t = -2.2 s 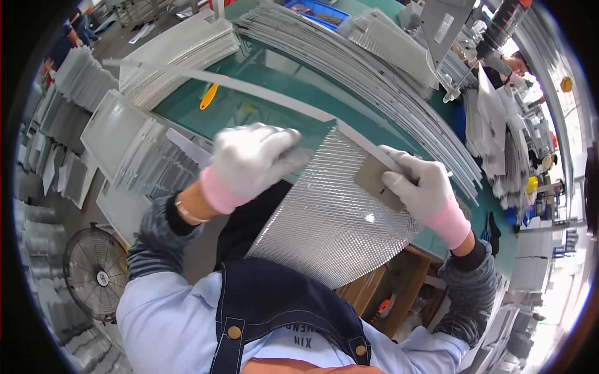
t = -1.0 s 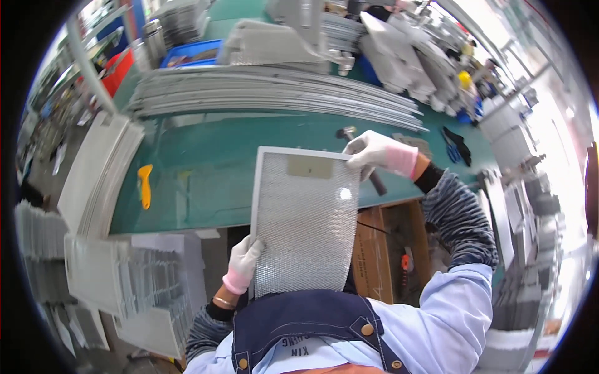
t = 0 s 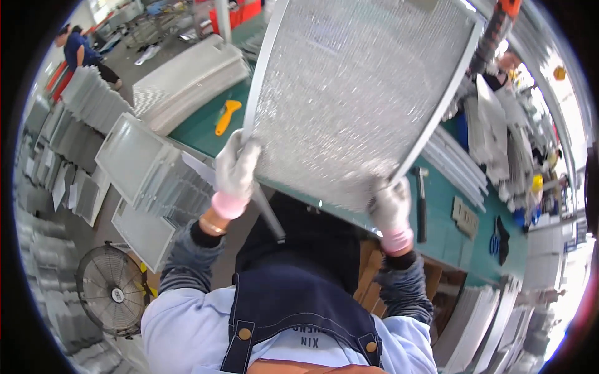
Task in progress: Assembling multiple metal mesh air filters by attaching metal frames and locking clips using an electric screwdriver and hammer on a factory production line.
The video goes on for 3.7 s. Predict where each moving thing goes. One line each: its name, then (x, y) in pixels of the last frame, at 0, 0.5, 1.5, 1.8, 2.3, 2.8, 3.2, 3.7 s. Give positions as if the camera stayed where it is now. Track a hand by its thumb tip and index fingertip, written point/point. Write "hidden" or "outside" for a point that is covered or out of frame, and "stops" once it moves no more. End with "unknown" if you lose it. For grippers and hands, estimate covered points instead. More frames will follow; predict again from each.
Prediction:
metal-framed mesh filter: (351, 93) (311, 231) (312, 256) (311, 245) (365, 180) (379, 150) (326, 208) (333, 219)
left hand: (260, 150)/(262, 150) (275, 226)/(280, 208) (351, 261)/(332, 236) (319, 256)/(334, 223) (343, 188)/(354, 177) (347, 140)/(340, 125) (313, 155)/(311, 108) (364, 190)/(402, 179)
right hand: (374, 181)/(375, 177) (370, 244)/(364, 237) (367, 252)/(358, 238) (377, 251)/(372, 240) (421, 211)/(416, 177) (421, 159)/(423, 144) (389, 176)/(388, 177) (389, 196)/(392, 183)

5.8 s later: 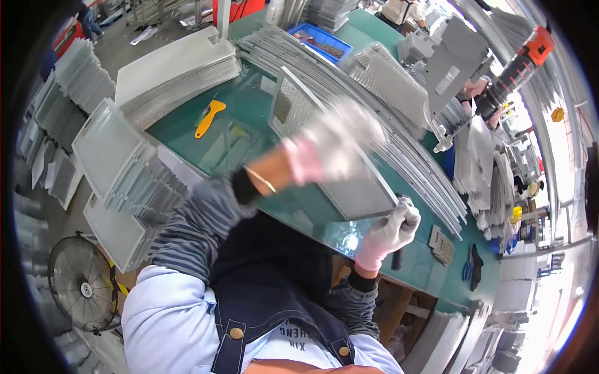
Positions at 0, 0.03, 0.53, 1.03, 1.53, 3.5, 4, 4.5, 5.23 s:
metal-framed mesh filter: (329, 150) (321, 140) (338, 135) (333, 133) (332, 136) (316, 124) (321, 126) (323, 124) (315, 120)
black-handled hammer: (399, 241) (399, 241) (403, 214) (395, 219) (381, 229) (400, 239) stops
orange electric screwdriver with gray screw feeder: (513, 75) (513, 75) (513, 75) (513, 75) (513, 75) (513, 75) (521, 98) (488, 101) (465, 117)
left hand: (368, 146)/(367, 117) (371, 172)/(373, 143) (375, 197)/(388, 173) (373, 198)/(386, 171) (374, 190)/(386, 163) (376, 188)/(374, 173) (376, 190)/(388, 169) (380, 190)/(393, 173) (380, 193)/(393, 174)
right hand: (402, 207)/(400, 211) (400, 206)/(398, 211) (392, 210)/(400, 200) (401, 215)/(406, 206) (374, 223)/(389, 206) (436, 190)/(436, 188) (551, 52)/(545, 60) (516, 49)/(500, 58) (496, 84)/(482, 64)

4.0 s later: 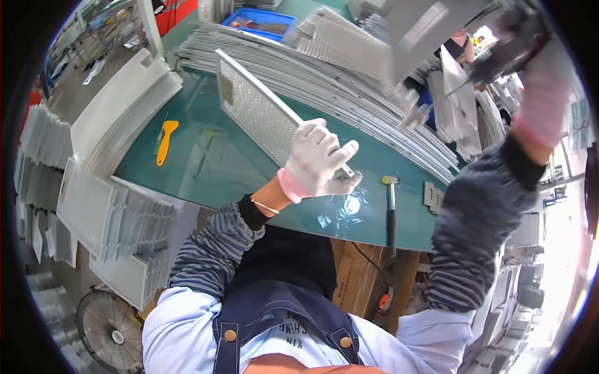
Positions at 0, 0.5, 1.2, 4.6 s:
metal-framed mesh filter: (273, 122) (275, 119) (267, 115) (316, 231)
orange electric screwdriver with gray screw feeder: (510, 49) (462, 57) (432, 79) hidden
left hand: (350, 175)/(357, 150) (354, 173)/(365, 153) (356, 175)/(366, 153) (305, 217)/(304, 208)

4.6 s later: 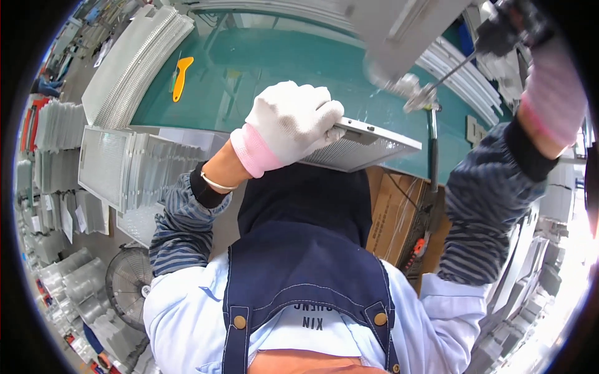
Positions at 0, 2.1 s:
metal-framed mesh filter: (346, 145) (278, 128)
left hand: (333, 130)/(330, 116) (181, 92)/(187, 71)

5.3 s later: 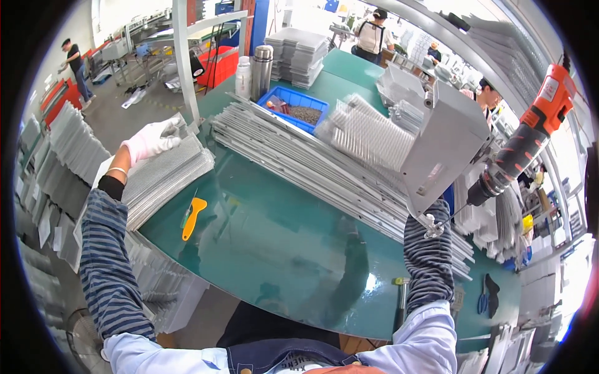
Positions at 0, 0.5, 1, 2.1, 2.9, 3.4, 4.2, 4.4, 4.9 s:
notched metal mesh sheet: (150, 161) (73, 61) (309, 271) (291, 273) (280, 270) (307, 286) (283, 260) (297, 324) (291, 329)
see-through coarse mesh sheet: (370, 133) (483, 179) (422, 331) hidden hidden hidden hidden hidden hidden
left hand: (177, 140)/(179, 118) (106, 100)/(81, 47) (273, 198)/(296, 198) (292, 217)/(304, 211) (279, 212)/(294, 212) (278, 207)/(309, 219) (254, 193)/(271, 186) (282, 264)/(299, 257) (269, 287)/(284, 270)
right hand: (408, 158)/(410, 145) (490, 180)/(493, 165) (484, 334)/(498, 313) (461, 360)/(475, 349) unknown

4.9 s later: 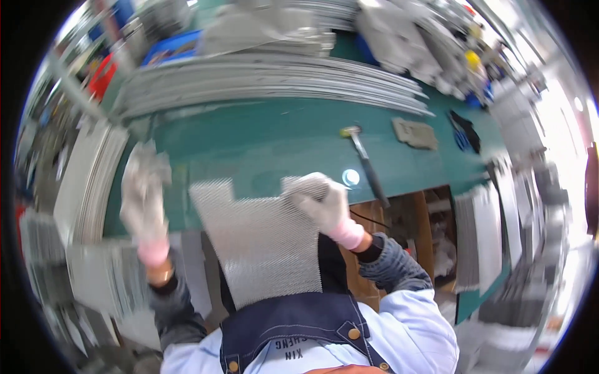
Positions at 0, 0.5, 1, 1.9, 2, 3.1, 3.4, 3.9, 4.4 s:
notched metal mesh sheet: (265, 241) (271, 226) (264, 229) (264, 233) (263, 232) (260, 234) (262, 228) (262, 231) (256, 231)
beige locking clip plate: hidden (402, 129) (365, 132) (261, 149) (260, 148) (263, 160) (264, 172) (260, 181) (252, 174)
left hand: (175, 189)/(177, 161) (264, 188)/(262, 183) (262, 187)/(260, 184) (260, 193)/(278, 166) (259, 194)/(277, 167) (246, 180)/(241, 175) (241, 178)/(240, 176) (243, 177)/(243, 175) (231, 162)/(229, 149)
right hand: (290, 197)/(289, 186) (390, 132)/(397, 127) (393, 124)/(394, 110) (267, 155)/(263, 145) (266, 153)/(262, 144) (272, 161)/(264, 153) (272, 170)/(260, 161) (269, 197)/(261, 180) (267, 198)/(258, 172)

